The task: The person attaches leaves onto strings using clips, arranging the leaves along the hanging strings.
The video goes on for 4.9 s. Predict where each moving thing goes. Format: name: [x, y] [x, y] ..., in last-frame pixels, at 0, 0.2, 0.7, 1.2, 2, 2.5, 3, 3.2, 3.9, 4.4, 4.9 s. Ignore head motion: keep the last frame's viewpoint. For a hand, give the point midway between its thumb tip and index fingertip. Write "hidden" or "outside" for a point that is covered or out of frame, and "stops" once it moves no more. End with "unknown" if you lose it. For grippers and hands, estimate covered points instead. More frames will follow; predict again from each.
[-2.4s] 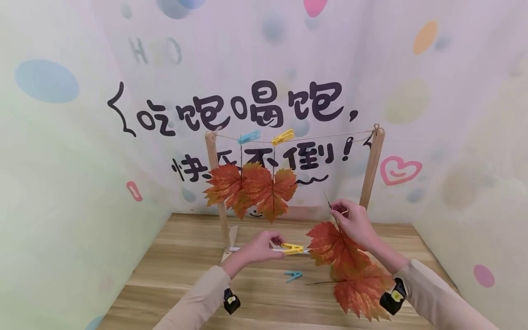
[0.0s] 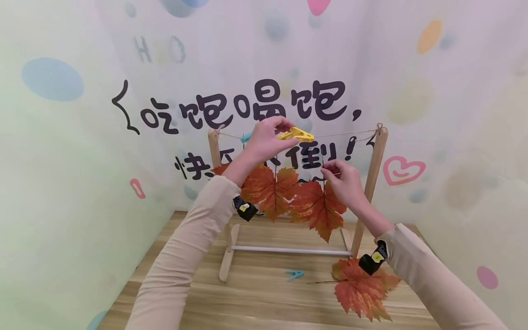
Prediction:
red-orange maple leaf: [320, 206] [319, 201] [314, 193] [310, 189] [309, 186] [306, 185] [305, 185] [306, 184] [307, 185] stops
left hand: [295, 135] [298, 133] [297, 128] [298, 128] [302, 127] [303, 130] [304, 129] [303, 130] [305, 128] [304, 131] [302, 126]
right hand: [321, 169] [321, 164] [316, 155] [313, 152] [316, 150] [313, 150] [314, 150] [314, 150] [315, 150] [315, 150] [318, 152]

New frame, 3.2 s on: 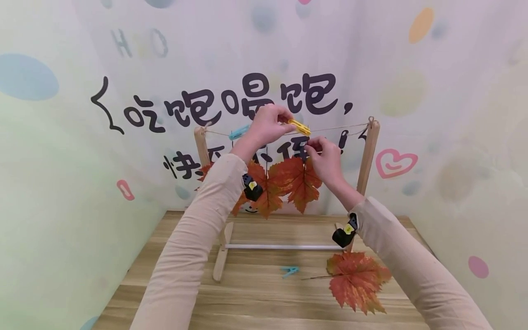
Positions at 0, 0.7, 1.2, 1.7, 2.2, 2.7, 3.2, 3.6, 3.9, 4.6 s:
left hand: [294, 125] [295, 123] [295, 126] [292, 121] [289, 125] [282, 165] [274, 202] [274, 222] [273, 236] [276, 257]
right hand: [305, 146] [306, 145] [307, 146] [310, 147] [321, 154] [329, 187] [330, 218] [330, 240] [327, 258] [320, 274]

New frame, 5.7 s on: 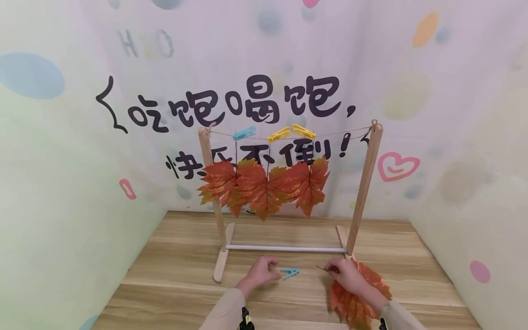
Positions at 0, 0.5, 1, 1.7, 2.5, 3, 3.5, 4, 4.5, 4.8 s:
blue clothespin: [290, 272] [290, 272] [290, 272] [290, 271] [297, 237] [304, 194] [318, 148] [324, 124] [333, 124] [335, 123]
red-orange maple leaf: [359, 294] [352, 302] [348, 298] [350, 296] [360, 278] [364, 265] [362, 242] [357, 225] [353, 199] [349, 193]
left hand: [279, 269] [282, 272] [284, 274] [282, 274] [292, 235] [300, 193] [312, 145] [319, 120] [327, 120] [328, 118]
right hand: [326, 271] [326, 262] [329, 255] [334, 253] [342, 241] [346, 229] [347, 207] [347, 187] [349, 162] [348, 155]

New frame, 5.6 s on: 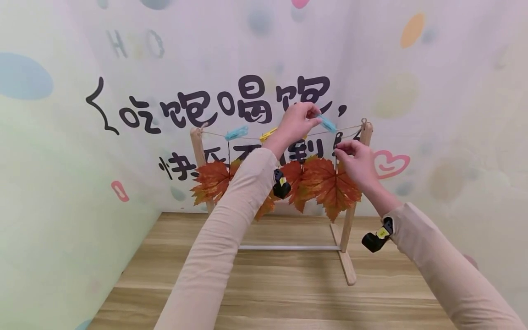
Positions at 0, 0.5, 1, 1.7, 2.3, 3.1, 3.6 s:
left hand: [320, 118] [322, 119] [323, 120] [323, 120] [316, 118] [295, 152] [257, 190]
right hand: [335, 148] [334, 148] [335, 148] [335, 147] [337, 149] [346, 177] [351, 200]

